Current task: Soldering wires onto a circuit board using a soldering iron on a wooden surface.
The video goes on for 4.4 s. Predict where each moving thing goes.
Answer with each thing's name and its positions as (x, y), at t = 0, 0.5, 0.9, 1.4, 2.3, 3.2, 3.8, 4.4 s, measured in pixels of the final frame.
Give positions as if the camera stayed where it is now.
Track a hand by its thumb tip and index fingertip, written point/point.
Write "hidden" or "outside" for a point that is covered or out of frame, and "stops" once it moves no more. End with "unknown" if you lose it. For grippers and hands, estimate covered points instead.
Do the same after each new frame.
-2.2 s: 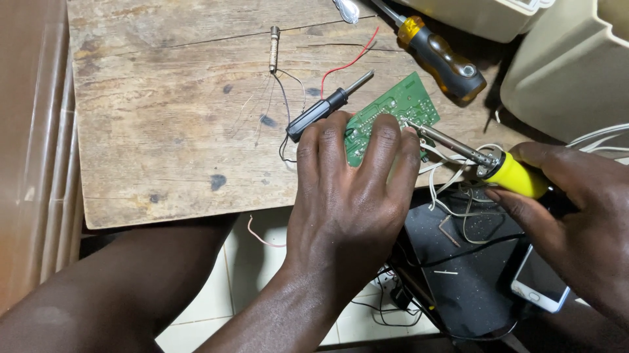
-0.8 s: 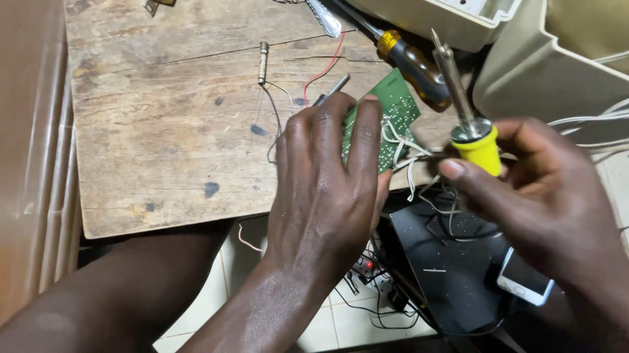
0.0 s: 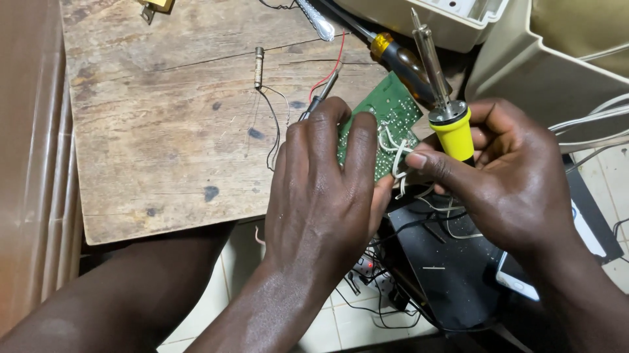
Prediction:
yellow-handled soldering iron: (451, 123) (449, 136) (478, 164) (476, 165) (475, 164) (482, 162) (440, 143) (443, 143)
green circuit board: (381, 126) (379, 125) (374, 127) stops
left hand: (386, 177)/(365, 117) (380, 174)/(366, 134) (378, 180)/(369, 147) (368, 168)/(371, 156) (375, 176)/(390, 147) (372, 167)/(386, 139) (380, 169)/(384, 137) (377, 166)/(386, 137)
right hand: (413, 159)/(439, 125) (429, 172)/(447, 138) (474, 187)/(493, 159) (474, 186)/(492, 160) (471, 188)/(492, 155) (470, 188)/(487, 158) (418, 170)/(448, 143) (417, 168)/(450, 144)

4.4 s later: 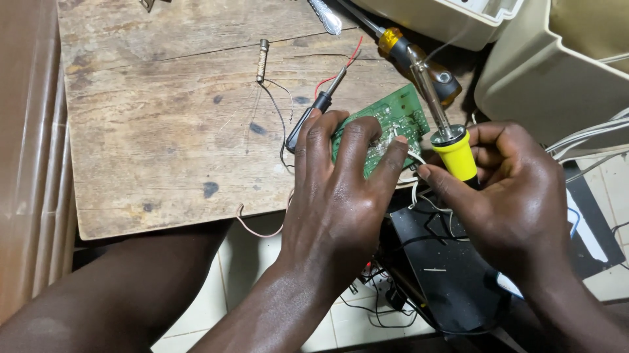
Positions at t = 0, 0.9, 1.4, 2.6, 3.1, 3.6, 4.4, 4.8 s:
yellow-handled soldering iron: (452, 145) (454, 144) (455, 144) (453, 146) (454, 144) (455, 143) (487, 178) (483, 174)
white wires: (417, 161) (425, 158) (423, 158) (422, 159) (422, 158) (422, 157) (429, 164) (429, 164)
left hand: (386, 167)/(396, 137) (384, 164)/(396, 139) (390, 164)/(400, 137) (382, 166)/(398, 137) (385, 164)/(399, 138) (383, 162)/(401, 136) (378, 164)/(397, 136) (373, 164)/(397, 136)
right hand: (424, 169)/(460, 146) (425, 174)/(454, 151) (425, 174)/(452, 153) (429, 174)/(460, 144) (427, 169)/(456, 147) (425, 169)/(452, 143) (475, 197)/(503, 170) (476, 197)/(501, 165)

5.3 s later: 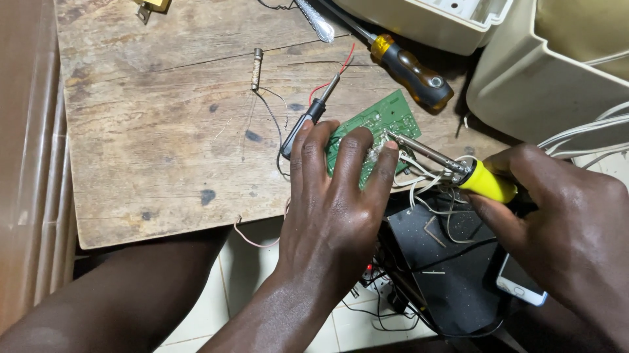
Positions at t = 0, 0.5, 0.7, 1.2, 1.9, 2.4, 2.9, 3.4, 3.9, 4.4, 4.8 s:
yellow-handled soldering iron: (476, 177) (478, 178) (476, 177) (475, 176) (475, 177) (476, 178) (477, 175) (448, 158) (445, 147) stops
left hand: (365, 173)/(387, 142) (368, 173)/(386, 143) (365, 172)/(386, 140) (367, 173)/(386, 143) (370, 173)/(387, 143) (371, 172)/(387, 142) (372, 170)/(387, 142) (381, 183)/(381, 157) (383, 180)/(389, 146) (382, 175)/(390, 148) (376, 174)/(389, 145)
right hand: (471, 201)/(488, 172) (469, 200)/(496, 172) (469, 199)/(492, 170) (469, 199)/(492, 171) (470, 198)/(491, 169) (468, 199)/(495, 174) (469, 197)/(495, 168) (430, 183)/(457, 155) (421, 178)/(449, 149) (421, 175)/(449, 143) (422, 176)/(449, 143)

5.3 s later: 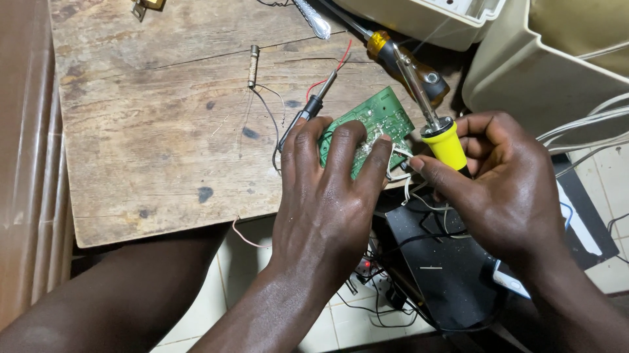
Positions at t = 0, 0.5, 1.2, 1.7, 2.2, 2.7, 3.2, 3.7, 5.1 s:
yellow-handled soldering iron: (442, 137) (443, 136) (474, 175) (469, 174) (474, 174) (474, 171) (477, 158) (484, 151) (448, 156)
green circuit board: (370, 132) (371, 132) (374, 128) (373, 128) (371, 129) (371, 129) (380, 132) (365, 182) (365, 152)
white wires: (405, 154) (405, 154) (415, 164) (415, 164) (415, 164) (415, 164) (415, 164) (415, 164) (405, 160)
left hand: (370, 170)/(381, 137) (366, 170)/(382, 138) (353, 169)/(383, 133) (361, 166)/(382, 133) (366, 163)/(380, 134) (369, 161)/(387, 144) (386, 188)/(373, 120) outside/(217, 66) (346, 195)/(330, 162)
right hand: (413, 168)/(442, 136) (415, 168)/(442, 136) (463, 199)/(491, 166) (457, 195)/(486, 165) (462, 196)/(485, 168) (461, 194)/(485, 164) (461, 188)/(473, 163) (460, 182)/(469, 172) (421, 173)/(450, 149)

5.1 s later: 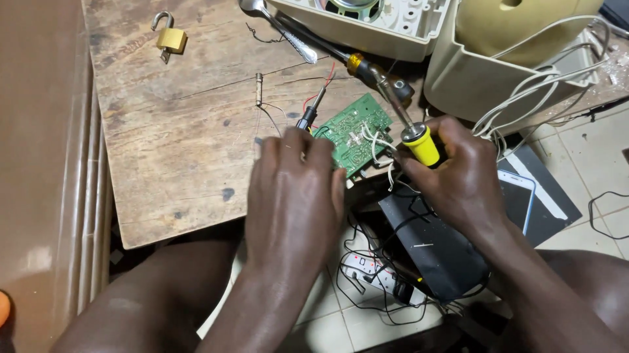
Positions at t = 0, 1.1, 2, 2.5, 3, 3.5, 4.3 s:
yellow-handled soldering iron: (418, 139) (419, 135) (424, 136) (437, 147) (437, 154) (427, 161) (436, 147)
white wires: (385, 145) (382, 143) (370, 129) (402, 151) (395, 146) (374, 139) (378, 136)
left hand: (341, 173)/(326, 150) (343, 148)/(349, 146) (387, 153)/(388, 157) (392, 140)/(387, 152) (403, 160)/(398, 162) (386, 151)/(399, 162) (385, 146)/(388, 174)
right hand: (400, 155)/(419, 133) (393, 151)/(410, 140) (399, 151)/(414, 143) (412, 163)/(426, 152) (409, 163)/(422, 161) (400, 168)/(418, 163) (430, 160)/(443, 149)

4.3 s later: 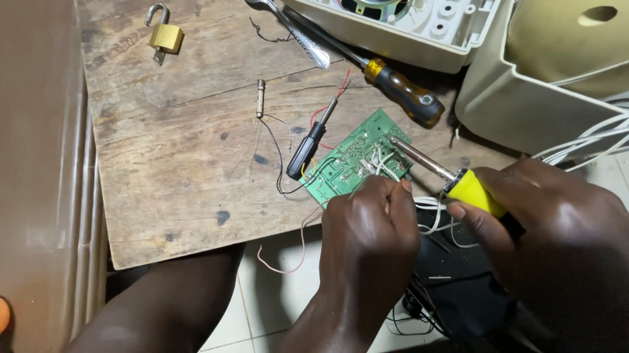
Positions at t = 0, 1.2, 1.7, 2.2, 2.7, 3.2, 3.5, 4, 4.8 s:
yellow-handled soldering iron: (463, 186) (465, 173) (458, 179) (461, 176) (456, 173) (460, 177) stops
left hand: (399, 184)/(400, 217) (395, 180)/(392, 219) (388, 176)/(387, 200) (393, 180)/(389, 202) (394, 177)/(390, 200) (393, 177)/(388, 199) (395, 178)/(390, 201) (395, 178)/(390, 208) (395, 179)/(392, 199)
right hand: (455, 203)/(472, 188) (464, 181)/(467, 166) (457, 190)/(459, 172) (459, 189)/(478, 189) (458, 186)/(462, 162) (459, 191)/(464, 168) (456, 192)/(468, 175) (461, 188)/(464, 169) (456, 192)/(461, 169)

